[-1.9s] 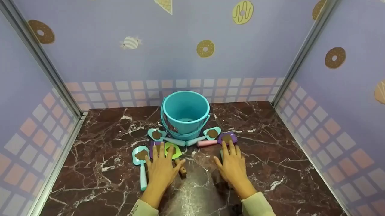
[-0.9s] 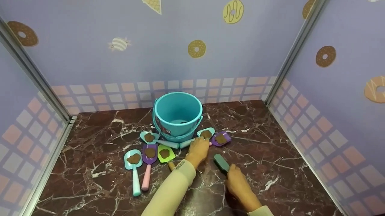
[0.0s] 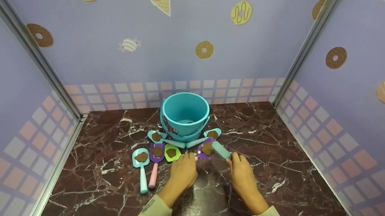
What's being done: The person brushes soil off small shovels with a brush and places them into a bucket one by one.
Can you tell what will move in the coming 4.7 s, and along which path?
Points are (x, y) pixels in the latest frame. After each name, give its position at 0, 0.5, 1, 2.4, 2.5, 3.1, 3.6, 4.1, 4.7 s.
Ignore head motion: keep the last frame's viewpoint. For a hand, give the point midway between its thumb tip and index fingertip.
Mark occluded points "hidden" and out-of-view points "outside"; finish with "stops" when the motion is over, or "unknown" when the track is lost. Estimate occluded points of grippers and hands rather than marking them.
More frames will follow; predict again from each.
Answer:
green scrubbing brush: (223, 152) (199, 161) (205, 156) (202, 158) (204, 157) (201, 158) (209, 150) (204, 156) (197, 165)
purple shovel with pink handle: (200, 155) (198, 153) (191, 165) (191, 163) (190, 162) (191, 164) (191, 164) (191, 165) (196, 154)
left hand: (191, 158) (184, 162) (182, 167) (182, 164) (182, 164) (184, 163) (183, 165) stops
right hand: (227, 157) (206, 165) (212, 160) (208, 162) (209, 161) (208, 163) (214, 156) (210, 161) (205, 167)

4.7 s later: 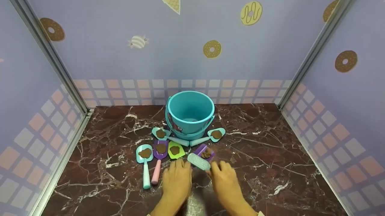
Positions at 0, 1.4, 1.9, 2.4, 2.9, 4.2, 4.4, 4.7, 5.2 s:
green scrubbing brush: (201, 163) (208, 156) (221, 150) (208, 160) (207, 158) (199, 167) (210, 157) (218, 149) (210, 155)
purple shovel with pink handle: (200, 152) (196, 162) (196, 163) (193, 159) (195, 166) stops
right hand: (209, 166) (215, 160) (226, 155) (213, 164) (213, 161) (208, 168) (215, 161) (222, 154) (216, 159)

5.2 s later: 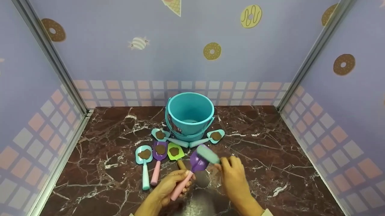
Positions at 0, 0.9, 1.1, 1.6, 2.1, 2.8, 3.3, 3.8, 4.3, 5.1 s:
green scrubbing brush: (210, 156) (218, 149) (220, 148) (221, 152) (220, 153) (220, 156) (217, 156) stops
purple shovel with pink handle: (194, 167) (195, 169) (196, 169) (187, 155) (184, 121) (189, 119) (192, 116) stops
left hand: (189, 172) (189, 174) (190, 174) (180, 158) (176, 123) (180, 113) (177, 113) (155, 132) (148, 151) (142, 165)
right hand: (215, 160) (222, 155) (226, 154) (226, 157) (225, 159) (224, 161) (222, 161) stops

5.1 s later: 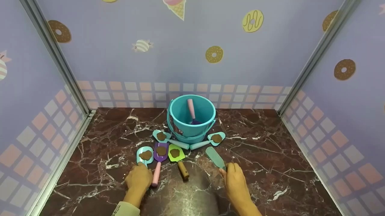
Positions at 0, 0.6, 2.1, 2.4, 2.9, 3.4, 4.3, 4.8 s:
green scrubbing brush: (217, 160) (215, 161) (196, 162) (202, 159) (196, 164) (207, 156) (198, 166) (208, 156)
light blue shovel: (144, 164) (150, 159) (187, 168) (190, 169) (189, 166) (189, 167) (187, 170) (186, 169)
left hand: (143, 166) (146, 159) (180, 165) stops
right hand: (221, 165) (219, 163) (203, 166) (207, 164) (203, 166) (211, 161) (205, 168) (213, 161)

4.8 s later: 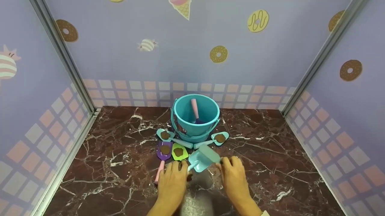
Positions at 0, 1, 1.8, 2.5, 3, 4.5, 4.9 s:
green scrubbing brush: (212, 155) (213, 156) (215, 152) (212, 153) (200, 164) (221, 149) (223, 149)
left hand: (184, 164) (186, 170) (191, 171) (191, 170) (189, 169) (190, 172) (184, 167)
right hand: (216, 161) (219, 161) (219, 158) (216, 158) (208, 167) (226, 156) (227, 156)

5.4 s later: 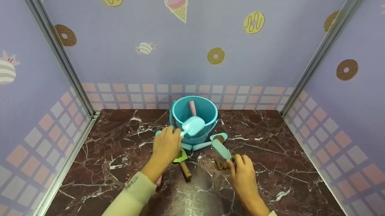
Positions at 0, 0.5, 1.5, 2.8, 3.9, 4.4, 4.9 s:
green scrubbing brush: (223, 151) (223, 152) (219, 154) (215, 154) (193, 162) (201, 156) (195, 162)
light blue shovel: (185, 131) (190, 114) (190, 118) stops
purple shovel with pink handle: (159, 181) (159, 181) (159, 181) (162, 159) (193, 154) (188, 164) (192, 155)
left hand: (179, 133) (182, 114) (184, 114) (158, 161) (178, 163) stops
right hand: (228, 157) (228, 159) (223, 160) (220, 160) (199, 166) (207, 162) (202, 167)

